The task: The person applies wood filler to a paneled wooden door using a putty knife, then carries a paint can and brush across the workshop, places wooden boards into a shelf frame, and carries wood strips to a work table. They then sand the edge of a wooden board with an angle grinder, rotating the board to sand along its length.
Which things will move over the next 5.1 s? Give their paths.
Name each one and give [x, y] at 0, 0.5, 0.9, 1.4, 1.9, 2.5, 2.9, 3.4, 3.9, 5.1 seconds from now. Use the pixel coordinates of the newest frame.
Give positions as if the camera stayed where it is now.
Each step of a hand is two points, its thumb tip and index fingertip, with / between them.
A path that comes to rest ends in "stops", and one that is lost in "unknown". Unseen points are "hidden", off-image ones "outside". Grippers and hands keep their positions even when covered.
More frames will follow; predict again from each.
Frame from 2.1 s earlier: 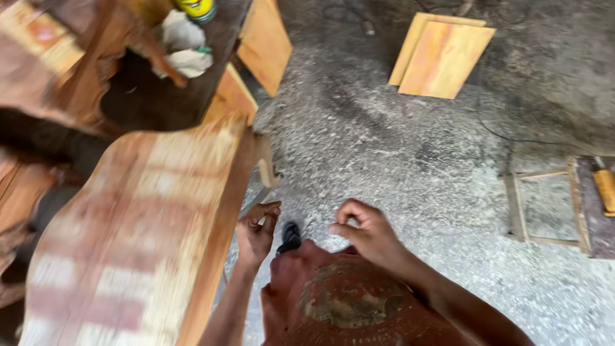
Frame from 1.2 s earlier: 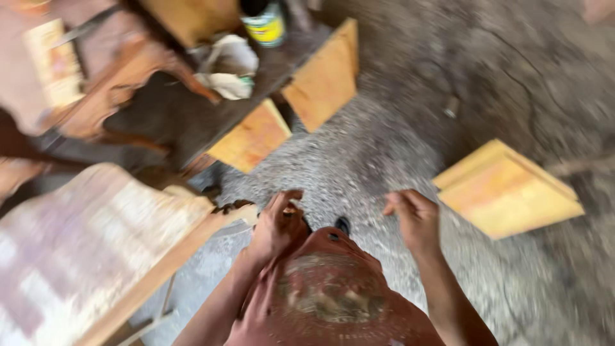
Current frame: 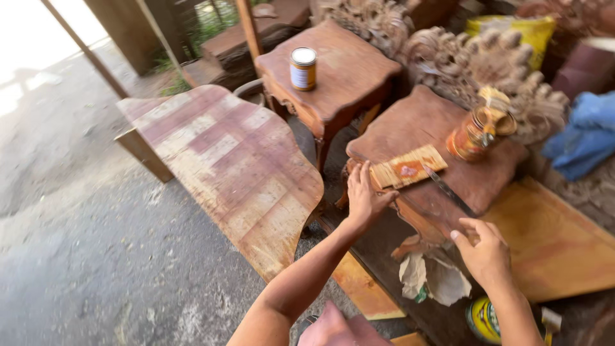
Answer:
thin stained wooden mixing board: [407, 167] [404, 168] [407, 169] [413, 212] [427, 218] [470, 250] [557, 335] outside outside outside
putty knife with long blade and dark handle: [448, 190] [433, 180] [436, 181] [453, 220] [470, 246] [476, 278] outside outside outside outside
left hand: [396, 194]/[364, 161] [392, 183]/[356, 161] [386, 179]/[371, 177] [386, 227]/[386, 228] [391, 238]/[391, 228] [419, 267]/[423, 252] [474, 326]/[480, 312] outside outside outside
right hand: [455, 233]/[464, 221] [432, 194]/[449, 174] [442, 190]/[447, 188] [463, 237]/[464, 228] [482, 276]/[484, 264] [470, 312]/[479, 293] outside outside outside outside

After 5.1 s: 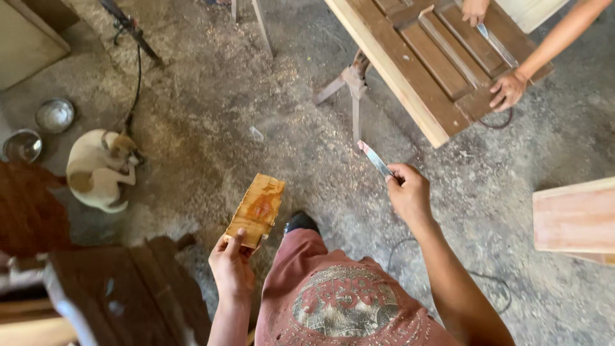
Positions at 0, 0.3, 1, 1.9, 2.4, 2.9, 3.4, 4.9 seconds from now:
thin stained wooden mixing board: [256, 210] [277, 123] [301, 26] [309, 7] [310, 13] [304, 7] [306, 6] [345, 38]
putty knife with long blade and dark handle: [378, 162] [387, 80] outside [423, 9] [427, 13] [435, 15] [429, 11] [429, 11]
left hand: [239, 230]/[238, 240] [263, 126]/[264, 129] [293, 9]/[293, 10] outside outside outside outside [333, 16]/[333, 20]
right hand: [388, 176]/[390, 168] [395, 92]/[396, 85] [418, 12]/[420, 2] [414, 18]/[414, 9] [427, 22]/[429, 21] [441, 21]/[438, 15] [430, 15]/[431, 12] [426, 21]/[429, 18]

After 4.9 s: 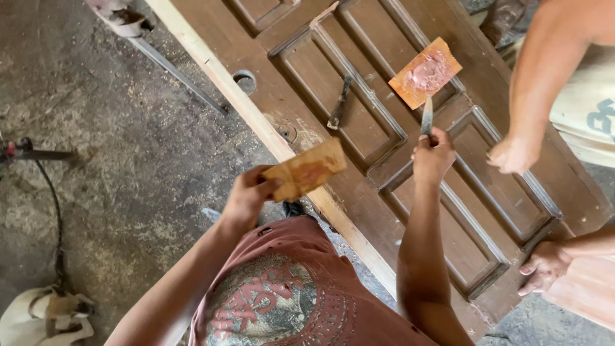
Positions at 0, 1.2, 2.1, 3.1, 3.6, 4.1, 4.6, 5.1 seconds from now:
thin stained wooden mixing board: [305, 170] [336, 166] [336, 166] [336, 166] [336, 166] [336, 166] [336, 166] [349, 162]
putty knife with long blade and dark handle: [427, 119] [382, 190] [429, 111] [424, 108] [424, 116] [404, 119] [404, 174] [317, 293]
wooden block with mound of pink filler: [425, 73] [424, 69] [410, 86] [414, 80] [415, 80] [416, 78] [410, 74] [409, 62]
left hand: [278, 184]/[280, 175] [396, 66]/[418, 41] [374, 105]/[400, 56] [382, 89]/[390, 68] [382, 88]/[391, 71] [382, 86]/[391, 69] [378, 91]/[400, 33] [319, 174]/[324, 145]
right hand: [422, 135]/[426, 129] [373, 202]/[385, 198] [417, 123]/[433, 112] [413, 118]/[428, 111] [413, 123]/[415, 119] [396, 125]/[415, 116] [392, 192]/[401, 175] [308, 302]/[315, 298]

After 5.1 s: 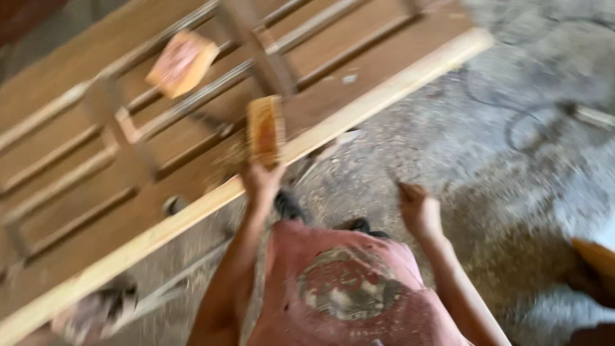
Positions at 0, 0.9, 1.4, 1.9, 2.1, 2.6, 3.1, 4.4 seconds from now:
thin stained wooden mixing board: [265, 132] outside outside outside outside outside outside outside
putty knife with long blade and dark handle: [396, 181] [564, 198] outside outside outside outside outside hidden
left hand: [283, 163]/[255, 154] [544, 173]/[527, 169] outside outside outside outside outside outside
right hand: [403, 191]/[401, 184] [574, 197]/[553, 201] outside outside outside outside outside unknown

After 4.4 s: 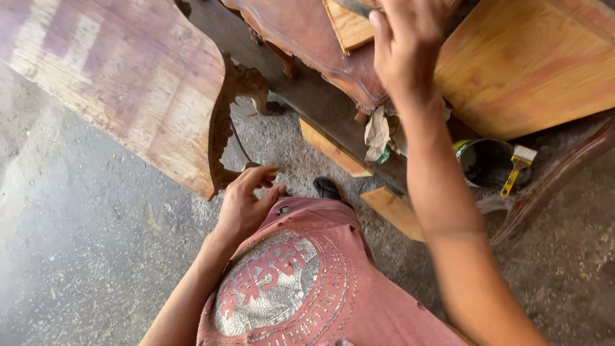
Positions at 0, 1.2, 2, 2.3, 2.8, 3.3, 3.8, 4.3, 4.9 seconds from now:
open green and yellow paint can: [483, 162] [483, 162] [411, 250] [376, 332] outside outside outside outside outside
yellow-handled paintbrush: [516, 168] [504, 156] [396, 256] [353, 343] outside outside outside outside outside
left hand: [282, 184]/[276, 166] [307, 178]/[308, 174] [335, 196]/[339, 193] [381, 261]/[371, 251] outside outside outside outside outside

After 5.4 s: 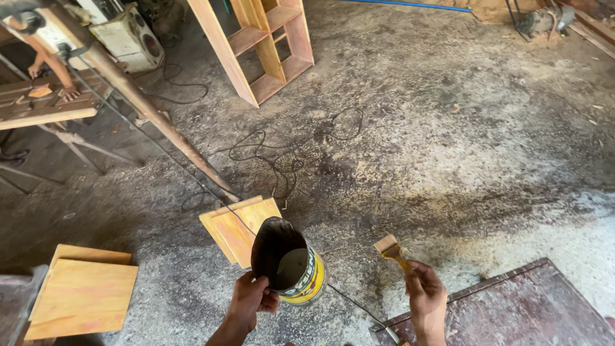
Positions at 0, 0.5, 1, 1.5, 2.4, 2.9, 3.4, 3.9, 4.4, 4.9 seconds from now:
open green and yellow paint can: [287, 261] [204, 287] [89, 319] [37, 271] [68, 143] [112, 91] [143, 54] [154, 33] [172, 19] [192, 8]
yellow-handled paintbrush: [395, 255] [291, 248] [183, 266] [114, 198] [123, 123] [141, 72] [166, 44] [175, 16] outside outside
left hand: [265, 282]/[271, 281] [181, 312]/[189, 309] outside/[80, 341] [21, 294]/[31, 290] [54, 153]/[62, 153] [102, 98]/[108, 98] [134, 59]/[138, 60] [148, 36]/[150, 38] [166, 22]/[166, 25] [186, 9]/[188, 12]
right hand: [410, 274]/[407, 264] [309, 258]/[306, 253] [197, 268]/[196, 263] [123, 199]/[123, 196] [126, 124]/[128, 123] [143, 74]/[145, 73] [166, 45]/[169, 45] [177, 16]/[178, 17] outside outside

